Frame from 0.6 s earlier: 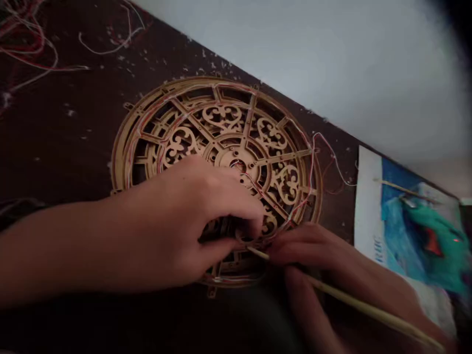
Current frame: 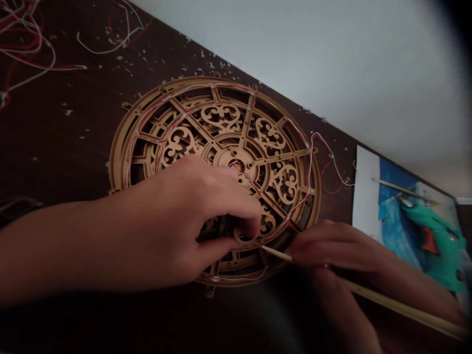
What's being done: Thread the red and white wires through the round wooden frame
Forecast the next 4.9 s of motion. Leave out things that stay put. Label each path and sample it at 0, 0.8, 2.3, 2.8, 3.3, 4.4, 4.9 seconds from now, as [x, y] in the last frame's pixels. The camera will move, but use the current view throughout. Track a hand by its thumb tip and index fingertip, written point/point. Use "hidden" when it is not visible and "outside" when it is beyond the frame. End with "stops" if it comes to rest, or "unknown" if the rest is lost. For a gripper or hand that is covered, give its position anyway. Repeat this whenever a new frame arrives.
pointed bamboo stick: [365, 293] [360, 293] [357, 291] [347, 289] [346, 282] [333, 271] [335, 269]
left hand: [244, 235]/[251, 245] [244, 236]/[250, 246] [236, 220]/[256, 233] [238, 224]/[254, 239] [239, 224]/[251, 243] [238, 224]/[252, 245] [238, 225]/[252, 247]
right hand: [303, 251]/[292, 268] [299, 253]/[286, 264] [288, 258]/[278, 256] [286, 259]/[276, 261] [289, 254]/[281, 259] [282, 250]/[271, 256] [285, 250]/[275, 256]

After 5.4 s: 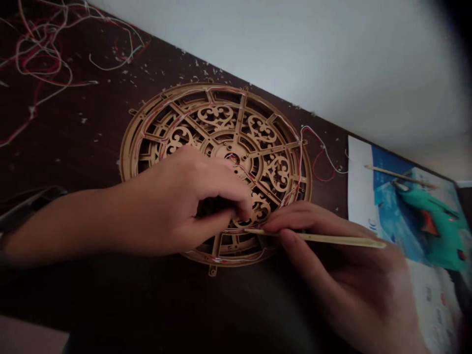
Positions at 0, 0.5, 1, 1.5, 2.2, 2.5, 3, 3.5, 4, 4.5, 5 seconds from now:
pointed bamboo stick: [317, 238] [313, 239] [308, 243] [396, 225] [399, 225] [402, 221] [404, 222] [394, 214] [388, 213] [385, 217] [348, 232]
left hand: [233, 209]/[246, 228] [230, 208]/[246, 227] [230, 207]/[244, 227] [244, 229]/[253, 235] [247, 245]/[261, 230] [246, 241]/[260, 233] [250, 257]/[262, 233] [249, 251]/[277, 219] [244, 245]/[270, 222] [244, 232]/[273, 212] [246, 217]/[270, 211]
right hand: [273, 227]/[266, 234] [272, 228]/[265, 235] [272, 233]/[264, 238] [338, 206]/[322, 209] [339, 201]/[320, 210] [345, 200]/[325, 210] [346, 200]/[329, 210] [340, 191]/[323, 200] [334, 192]/[317, 198] [332, 197]/[314, 206] [295, 218]/[288, 220]

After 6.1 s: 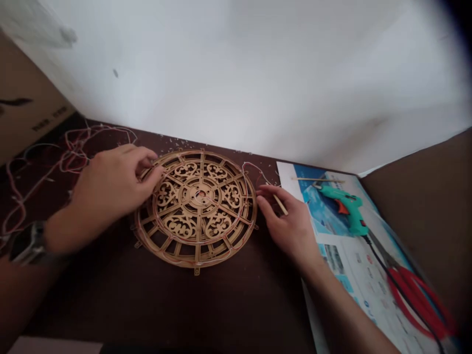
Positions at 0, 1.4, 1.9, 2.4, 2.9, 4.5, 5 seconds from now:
round wooden frame with red and white wires: [198, 201] [216, 144] [210, 185] [207, 193] [197, 201] [186, 195] [189, 196]
pointed bamboo stick: [279, 202] [332, 186] [307, 197] [279, 205] [270, 223] [382, 188] hidden
right hand: [255, 196]/[256, 190] [310, 177]/[284, 169] [305, 175]/[281, 178] [261, 196]/[264, 191] [241, 214]/[252, 203] [346, 172]/[360, 168] unknown

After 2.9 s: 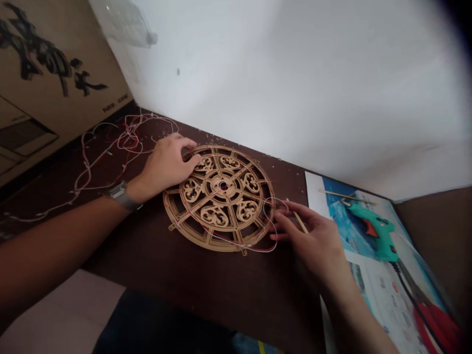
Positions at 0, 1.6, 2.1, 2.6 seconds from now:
pointed bamboo stick: [299, 221] [459, 212] hidden hidden
left hand: [200, 155]/[197, 147] [235, 224]/[234, 226] stops
right hand: [271, 209]/[278, 202] [393, 185]/[408, 184] unknown

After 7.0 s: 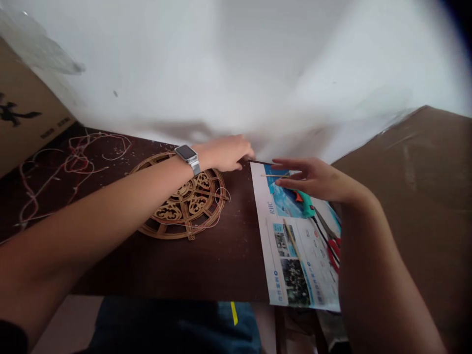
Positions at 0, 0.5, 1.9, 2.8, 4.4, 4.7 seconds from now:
left hand: [244, 167]/[256, 161] [250, 172]/[265, 160] [272, 167]/[267, 168] [266, 152]/[266, 144] [148, 175]/[154, 173] [156, 178]/[166, 173]
right hand: [274, 184]/[269, 163] [252, 163]/[254, 156] [269, 169]/[256, 165] [329, 218]/[303, 205] [261, 161]/[259, 166] [256, 184]/[247, 163]

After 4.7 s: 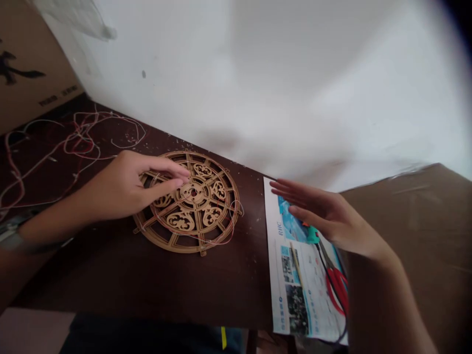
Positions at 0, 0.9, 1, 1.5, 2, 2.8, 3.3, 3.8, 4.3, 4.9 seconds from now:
left hand: [184, 181]/[191, 175] [269, 198]/[274, 186] [275, 198]/[279, 184] [293, 194]/[288, 183] [299, 181]/[297, 164] [176, 113]/[176, 94] [143, 117]/[150, 115] [145, 145]/[152, 115] [140, 153]/[146, 132] [128, 137]/[132, 121]
right hand: [290, 208]/[278, 182] [302, 182]/[280, 183] [305, 183]/[281, 183] [315, 197]/[293, 185] [311, 210]/[299, 186] unknown

